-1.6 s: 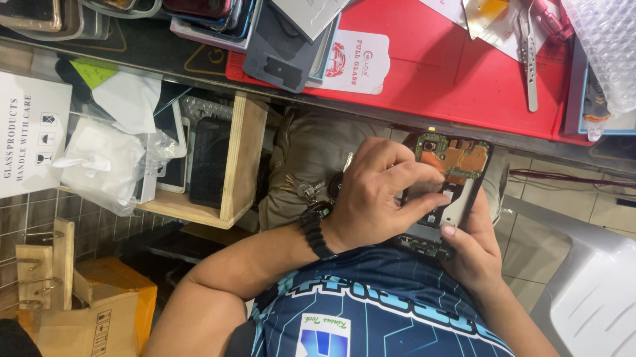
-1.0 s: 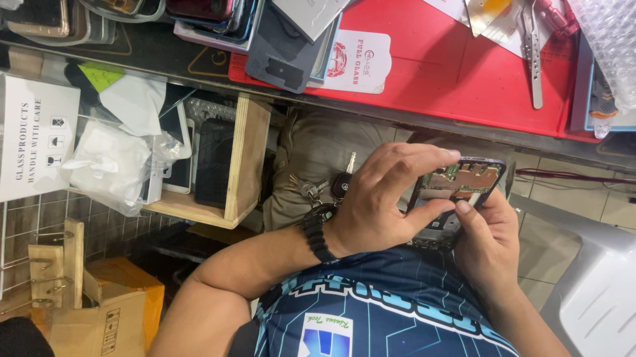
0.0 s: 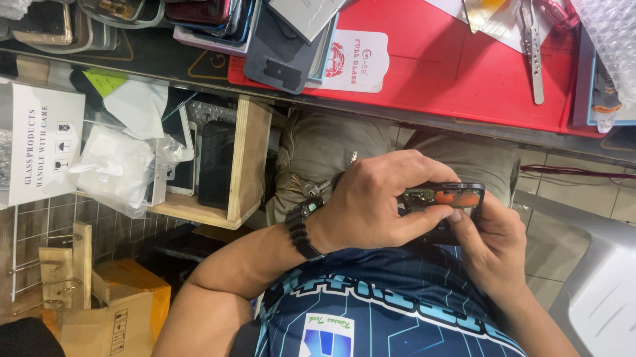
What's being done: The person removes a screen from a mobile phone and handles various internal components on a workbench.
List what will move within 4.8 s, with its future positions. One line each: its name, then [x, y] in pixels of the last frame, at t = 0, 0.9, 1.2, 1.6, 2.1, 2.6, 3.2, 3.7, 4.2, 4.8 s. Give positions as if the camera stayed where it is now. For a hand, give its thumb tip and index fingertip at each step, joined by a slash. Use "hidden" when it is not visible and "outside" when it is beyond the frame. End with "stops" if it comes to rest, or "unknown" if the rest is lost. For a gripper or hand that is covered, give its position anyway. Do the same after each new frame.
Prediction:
black phone frame with circuit board: [444, 205] [443, 204] [448, 202] [450, 199] [448, 201] [438, 208] [426, 216] [417, 221] [418, 225] [413, 224]
left hand: [446, 210]/[449, 180] [444, 206]/[447, 193] [443, 200]/[441, 190] [442, 200]/[438, 195] [443, 199]/[438, 180] [437, 205]/[442, 179] [426, 221]/[434, 209] [419, 228]/[427, 214] [418, 231]/[422, 220] [414, 231]/[417, 218]
right hand: [453, 211]/[444, 195] [449, 209]/[445, 196] [449, 206]/[448, 190] [453, 204]/[447, 192] [449, 209]/[447, 193] [453, 218]/[449, 203] [440, 236]/[440, 215] [434, 241]/[436, 220] [431, 245]/[433, 224] [428, 243]/[431, 223]

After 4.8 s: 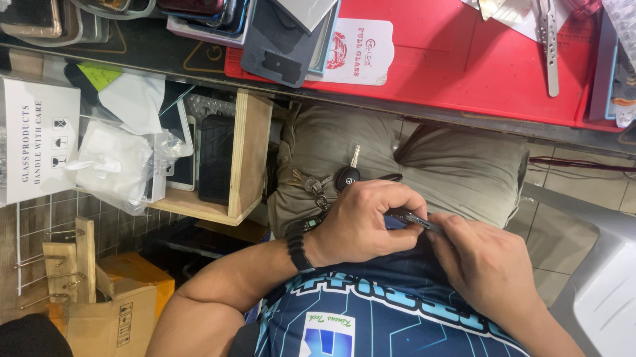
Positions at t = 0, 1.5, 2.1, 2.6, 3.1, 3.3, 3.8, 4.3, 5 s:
black phone frame with circuit board: [415, 219] [418, 215] [421, 213] [438, 227] [437, 223] [436, 215] [456, 193] [461, 199] [465, 193]
left hand: [416, 227]/[420, 214] [423, 228]/[426, 213] [421, 224]/[426, 208] [437, 239]/[444, 218] [435, 226]/[437, 215] [440, 220]/[439, 202] [450, 191]/[451, 180] [455, 196]/[450, 186] [464, 198]/[461, 190]
right hand: [431, 239]/[435, 218] [438, 235]/[439, 218] [439, 234]/[440, 217] [451, 234]/[448, 216] [446, 234]/[445, 215] [451, 229]/[450, 207] [458, 216]/[465, 179] [459, 223]/[466, 189] [491, 197]/[472, 186]

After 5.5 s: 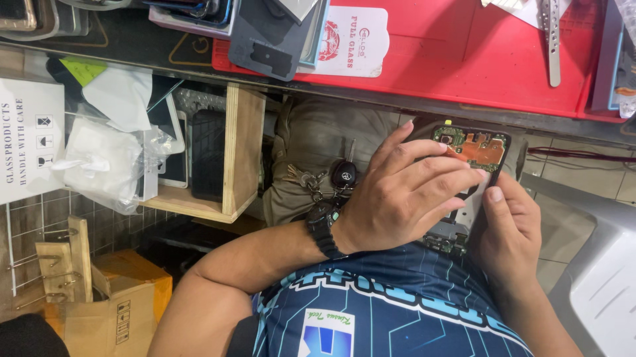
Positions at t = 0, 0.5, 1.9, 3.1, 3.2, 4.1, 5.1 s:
black phone frame with circuit board: [461, 188] [456, 190] [485, 175] [500, 180] [500, 180] [487, 183] [506, 176]
left hand: [460, 204]/[479, 179] [447, 233]/[455, 224] [452, 260]/[461, 167] [454, 257]/[457, 207] [457, 259]/[456, 207] [454, 214]/[459, 186] [447, 254]/[455, 233]
right hand: [495, 189]/[471, 164] [502, 191]/[462, 170] [487, 219]/[499, 160] [493, 231]/[524, 163] [492, 232]/[523, 164] [502, 228]/[485, 189] [524, 223]/[515, 153]

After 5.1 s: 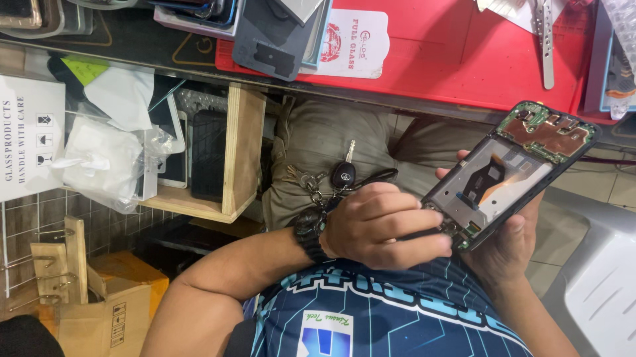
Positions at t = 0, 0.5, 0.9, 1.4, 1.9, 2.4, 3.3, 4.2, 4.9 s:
black phone frame with circuit board: [503, 175] [503, 178] [499, 178] [490, 175] [494, 166] [494, 167] [490, 170] [459, 172] [472, 169]
phone screen panel with flex cable: hidden hidden hidden [507, 200] [518, 190] [511, 192] [512, 193] [495, 176] [505, 174]
left hand: [446, 252]/[454, 230] [441, 244]/[454, 213] [433, 244]/[445, 204] [443, 254]/[435, 138] [448, 246]/[434, 197] [443, 239]/[437, 178] [436, 240]/[427, 147] [430, 248]/[442, 157] [432, 247]/[430, 159]
right hand: [521, 221]/[511, 153] [509, 226]/[509, 160] [500, 230]/[510, 163] [469, 226]/[524, 164] [477, 216]/[529, 164] [464, 220]/[519, 163] [467, 224]/[517, 169] [437, 226]/[494, 163] [453, 223]/[494, 167]

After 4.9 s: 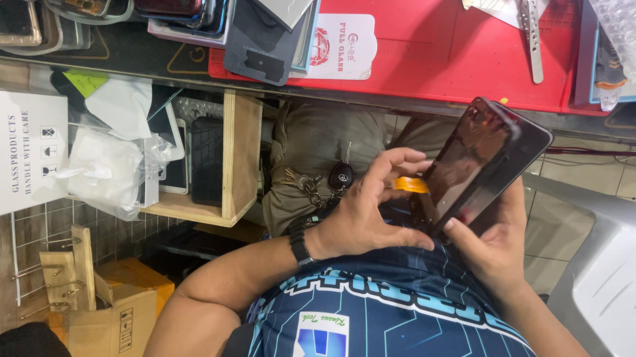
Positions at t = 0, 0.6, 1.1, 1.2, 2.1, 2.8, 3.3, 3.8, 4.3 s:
black phone frame with circuit board: [464, 167] [486, 165] [469, 159] [470, 159] [474, 151] [481, 152] [481, 153] [494, 161] [493, 159]
phone screen panel with flex cable: [500, 171] [510, 180] [512, 167] [509, 170] [508, 170] [511, 175] [516, 170] [481, 125] [483, 120]
left hand: [426, 246]/[422, 158] [429, 235]/[431, 220] [424, 229]/[427, 215] [426, 227]/[432, 206] [426, 220]/[429, 208] [422, 216]/[430, 207] [443, 235]/[424, 170] [438, 233]/[424, 152] [434, 230]/[421, 218]
right hand: [450, 222]/[489, 163] [462, 216]/[499, 149] [457, 213]/[507, 163] [455, 215]/[503, 163] [453, 206]/[485, 179] [453, 209]/[502, 174] [463, 202]/[517, 154] [461, 205]/[500, 155] [456, 204]/[493, 170]

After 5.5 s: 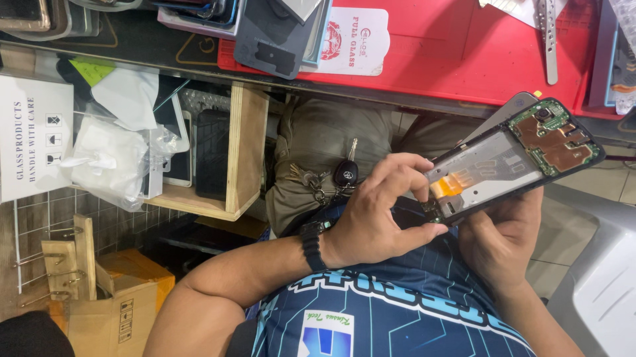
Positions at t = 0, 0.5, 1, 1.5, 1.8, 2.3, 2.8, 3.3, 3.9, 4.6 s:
black phone frame with circuit board: [507, 164] [498, 151] [447, 41] [426, 35] stops
phone screen panel with flex cable: [496, 122] [519, 170] [485, 163] [488, 154] [479, 164] [462, 174] [461, 175] [465, 180] stops
left hand: [441, 230]/[422, 197] [433, 221]/[409, 181] [415, 121]/[395, 93] [455, 204]/[481, 192] [447, 215]/[459, 205] [439, 215]/[453, 206] [433, 224]/[437, 219] [420, 220]/[422, 215] [428, 203]/[438, 180] [432, 194]/[434, 177]
right hand: [472, 206]/[513, 158] [480, 212]/[521, 142] [461, 200]/[506, 138] [454, 211]/[520, 135] [447, 217]/[515, 142] [440, 222]/[498, 146] [442, 223]/[492, 145] [466, 223]/[497, 147] [450, 227]/[498, 147] [449, 228]/[503, 151]

